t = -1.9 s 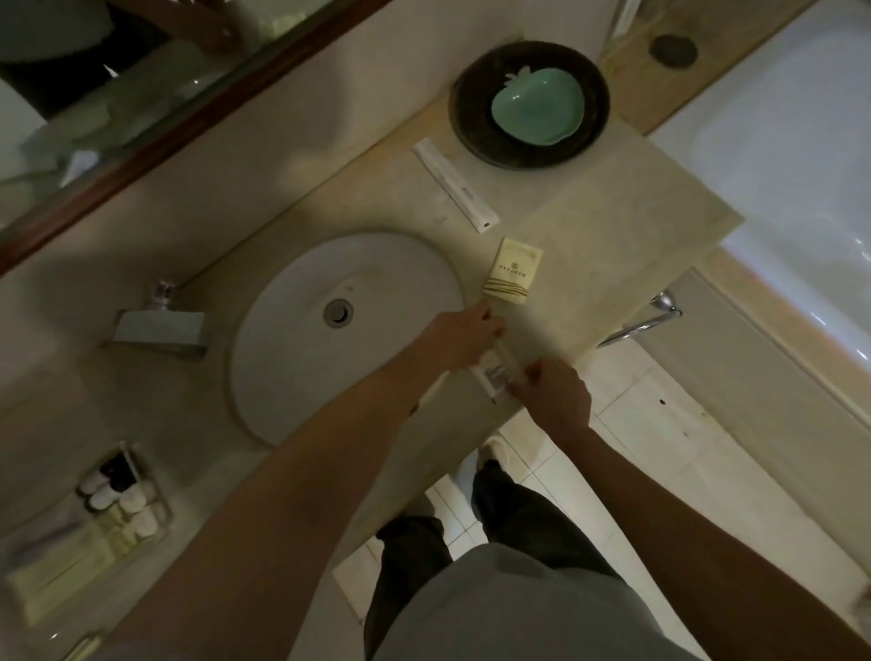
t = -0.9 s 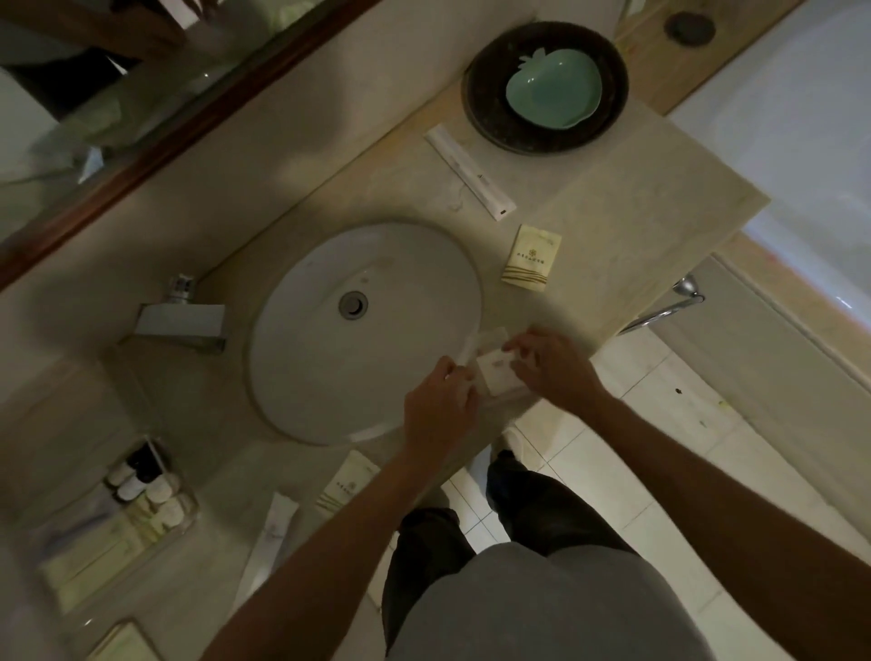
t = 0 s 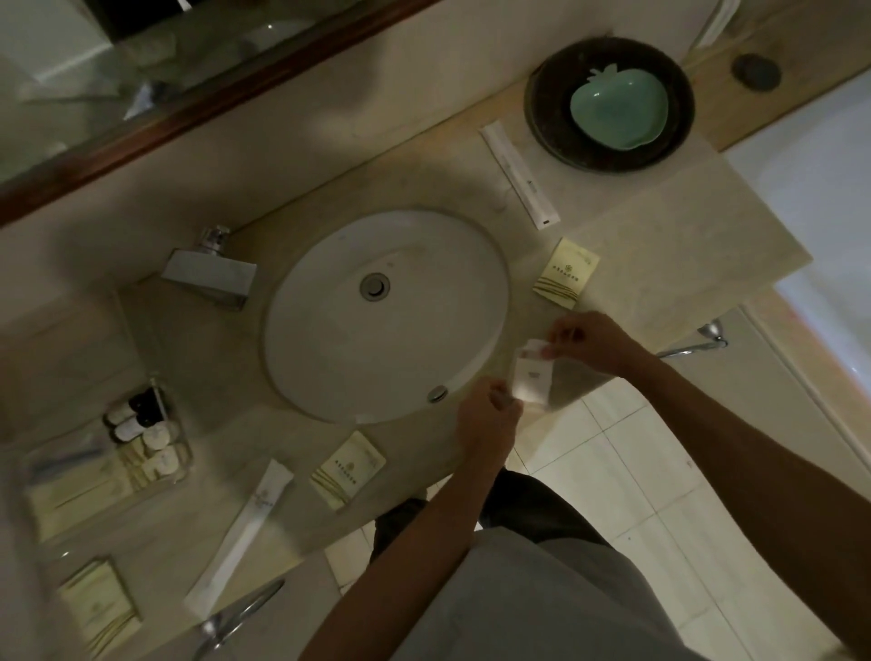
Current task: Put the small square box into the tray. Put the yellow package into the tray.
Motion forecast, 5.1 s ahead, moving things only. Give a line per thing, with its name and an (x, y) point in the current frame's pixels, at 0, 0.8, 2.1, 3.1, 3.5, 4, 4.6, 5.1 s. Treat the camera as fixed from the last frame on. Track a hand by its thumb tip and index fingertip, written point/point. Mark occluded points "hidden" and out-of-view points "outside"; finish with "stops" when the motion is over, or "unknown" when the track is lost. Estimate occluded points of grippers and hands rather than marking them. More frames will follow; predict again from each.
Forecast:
small white square box: (532, 375) (243, 426) (64, 450) stops
yellow striped package: (566, 274) (566, 274) (566, 274) (566, 274) (566, 274) (568, 271) (552, 288) (375, 449)
left hand: (518, 407)/(511, 398) (209, 427)/(215, 429) (79, 508)/(82, 505) (345, 487)/(326, 466) (358, 435)/(350, 409) (544, 300)/(523, 283) (522, 296)/(515, 309) (346, 466)/(349, 472)
right hand: (544, 355)/(551, 346) (260, 416)/(280, 424) (145, 433)/(163, 432) (359, 450)/(370, 446) (418, 399)/(423, 394) (577, 273)/(594, 250) (573, 277)/(576, 282) (394, 433)/(401, 435)

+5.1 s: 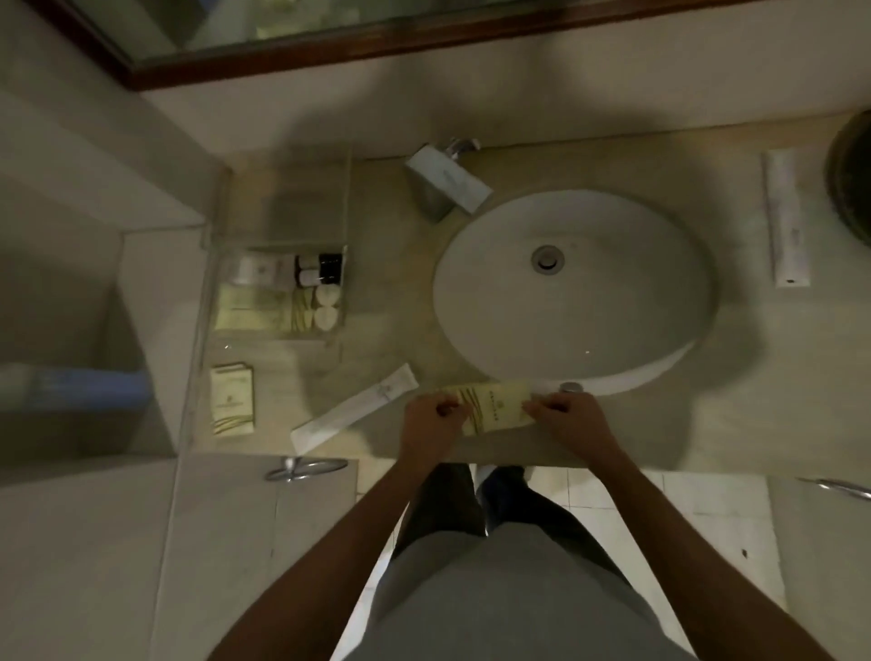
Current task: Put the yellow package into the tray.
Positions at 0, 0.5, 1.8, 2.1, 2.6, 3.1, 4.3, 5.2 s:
yellow striped package: (495, 406) (463, 406) (288, 328) (239, 306) (233, 307) stops
yellow striped package: (466, 405) (466, 408) (296, 331) (246, 310) (239, 310) hidden hidden hidden
yellow striped package: (233, 399) (233, 399) (233, 399) (233, 399) (233, 399) (227, 400) (216, 396) (277, 302)
left hand: (467, 406)/(466, 412) (436, 399)/(434, 401) (270, 329)/(270, 332) (215, 306)/(218, 306) (200, 312)/(206, 322) (222, 425)/(213, 434) (218, 419)/(213, 422) (261, 292)/(264, 295)
right hand: (526, 402)/(528, 407) (495, 404)/(502, 409) (312, 328)/(319, 333) (260, 304)/(269, 310) (253, 308)/(267, 312) (235, 376)/(248, 372) (234, 366)/(244, 366) (312, 316)/(323, 320)

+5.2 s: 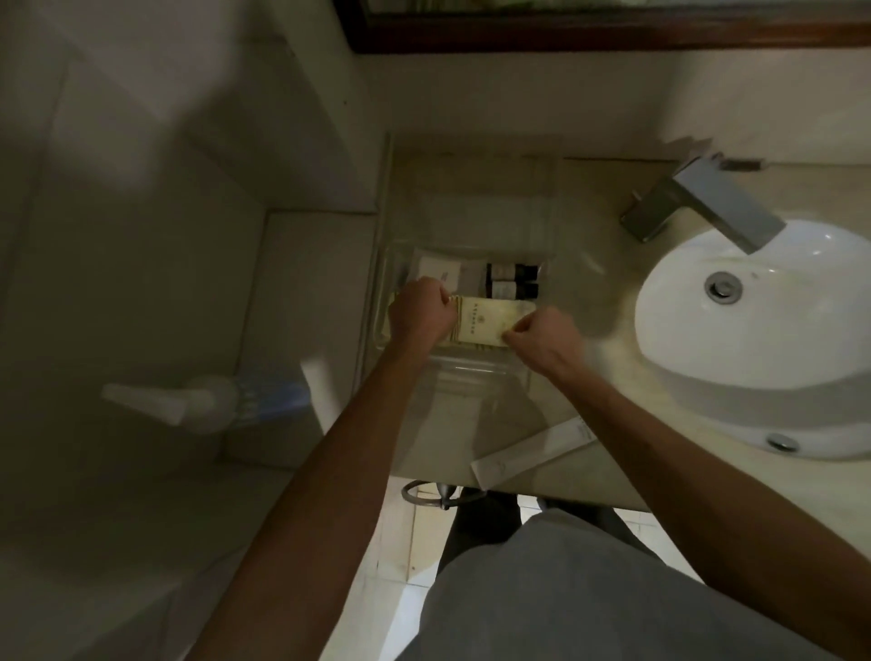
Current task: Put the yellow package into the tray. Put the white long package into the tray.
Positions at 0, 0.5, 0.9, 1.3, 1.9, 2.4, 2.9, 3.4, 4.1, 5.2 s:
long white package: (535, 451) (535, 451) (546, 445) (519, 402) (471, 311) (456, 317) stops
long white package: hidden hidden hidden hidden hidden outside outside outside outside (748, 317)
left hand: (448, 303)/(447, 306) (498, 426)/(485, 415) (508, 482)/(484, 456) (465, 400)/(460, 412) (413, 290)/(406, 280) (793, 335)/(786, 315) outside outside outside (531, 310)/(528, 323)
right hand: (508, 337)/(515, 341) (591, 412)/(592, 396) (602, 437)/(606, 414) (583, 397)/(587, 396) (526, 300)/(533, 297) outside outside outside outside (701, 327)/(690, 328)

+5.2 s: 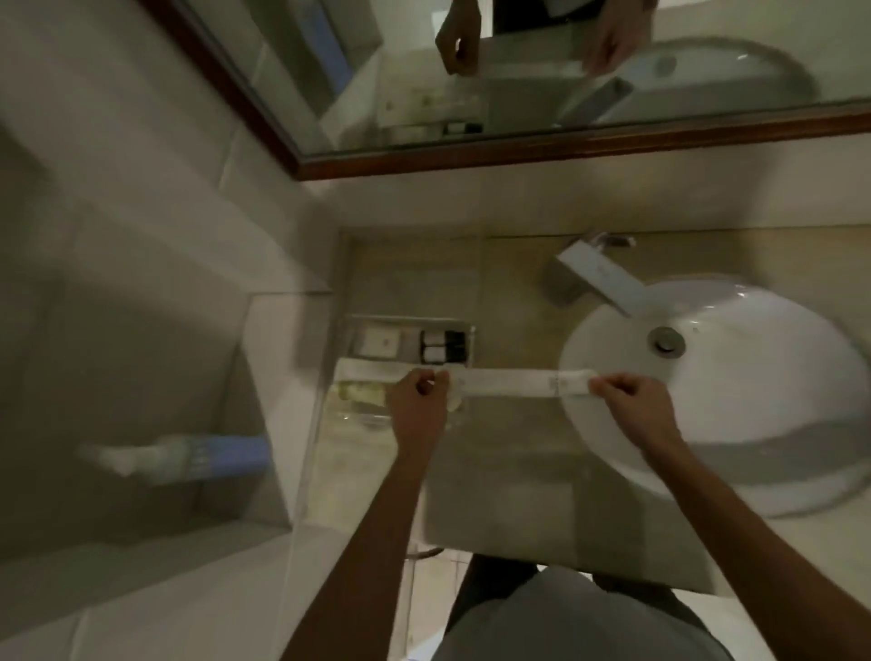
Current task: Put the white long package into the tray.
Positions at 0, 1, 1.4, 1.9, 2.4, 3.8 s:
long white package: (521, 383) (293, 368) (243, 341) stops
clear plastic tray: (404, 368) (404, 368) (408, 373) (409, 351) (409, 338) (410, 277)
left hand: (443, 373)/(442, 384) (327, 380)/(327, 387) (332, 381)/(336, 389) (332, 360)/(335, 366) (340, 349)/(341, 370) (362, 316)/(357, 326)
right hand: (594, 384)/(589, 385) (454, 366)/(470, 371) (464, 371)/(462, 388) (461, 344)/(461, 358) (453, 356)/(459, 392) (444, 322)/(447, 323)

